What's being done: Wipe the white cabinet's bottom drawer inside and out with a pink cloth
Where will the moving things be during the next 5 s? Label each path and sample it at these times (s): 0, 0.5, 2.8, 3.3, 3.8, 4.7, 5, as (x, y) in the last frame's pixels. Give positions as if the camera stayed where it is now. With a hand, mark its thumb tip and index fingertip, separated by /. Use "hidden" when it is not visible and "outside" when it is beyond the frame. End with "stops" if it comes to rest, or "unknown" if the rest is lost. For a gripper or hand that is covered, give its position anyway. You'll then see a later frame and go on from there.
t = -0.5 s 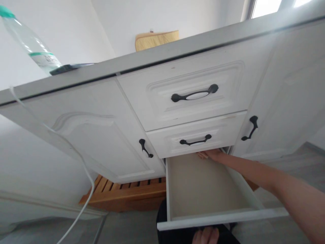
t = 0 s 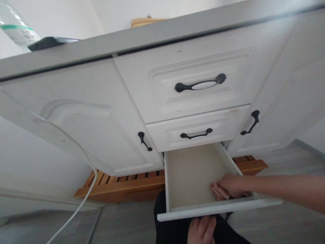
pink patterned cloth: hidden (187, 188) hidden hidden (256, 170) (160, 161) (164, 165)
white bottom drawer with black handle: (203, 184) (208, 189) (202, 185) (195, 162) (195, 156) stops
left hand: (206, 229)/(212, 220) (208, 229)/(213, 220) (202, 223)/(210, 215) (188, 178)/(195, 166) (174, 193)/(175, 178) (165, 195)/(165, 196) (166, 194)/(165, 196)

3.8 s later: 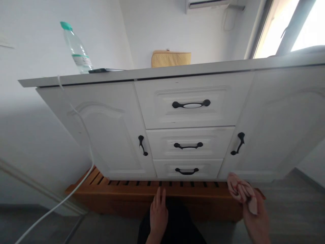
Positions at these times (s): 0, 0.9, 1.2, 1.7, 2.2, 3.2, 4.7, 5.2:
pink patterned cloth: (241, 191) (153, 168) (156, 173) (202, 170) (204, 187) (177, 184) (236, 206) (232, 228)
left hand: (160, 206)/(164, 190) (151, 208)/(151, 209) (152, 207)/(151, 209) (155, 205)/(153, 208) (155, 206)/(154, 208) (156, 205)/(154, 208) (153, 205)/(151, 198) (220, 226)/(209, 206)
right hand: (239, 193)/(240, 183) (157, 170)/(150, 163) (155, 172)/(150, 169) (202, 170)/(196, 168) (202, 185)/(203, 179) (180, 183)/(173, 180) (241, 206)/(237, 198) (238, 225)/(229, 209)

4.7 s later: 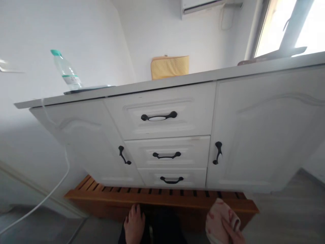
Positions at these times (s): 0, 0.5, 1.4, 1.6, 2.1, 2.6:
pink patterned cloth: (220, 221) outside outside (190, 225) (189, 216) (192, 233)
left hand: (138, 215)/(139, 206) outside/(184, 221) (193, 232)/(192, 221) (193, 224)/(190, 213) (195, 239)/(193, 211) (179, 235)/(188, 216)
right hand: (224, 221)/(223, 211) outside/(205, 225) (212, 234)/(210, 230) (195, 231)/(191, 222) (186, 217)/(195, 201) (201, 214)/(209, 201)

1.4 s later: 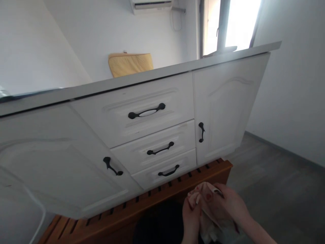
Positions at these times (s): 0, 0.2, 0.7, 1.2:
pink patterned cloth: (209, 209) (197, 197) (194, 190) (201, 200)
left hand: (201, 200)/(197, 193) (199, 194)/(194, 188) (205, 202)/(196, 184) (194, 205)/(194, 190)
right hand: (213, 193)/(210, 192) (202, 198)/(196, 194) (193, 191)/(195, 177) (203, 183)/(204, 172)

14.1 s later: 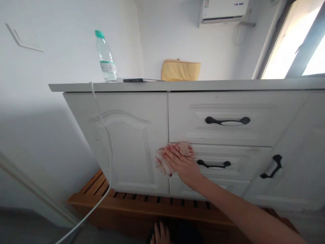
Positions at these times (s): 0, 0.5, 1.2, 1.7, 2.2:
pink patterned cloth: (174, 157) (240, 162) (191, 158) (178, 176) (208, 180)
right hand: (175, 163)/(164, 154) (242, 166)/(230, 160) (194, 161)/(189, 152) (176, 180)/(170, 176) (210, 182)/(201, 177)

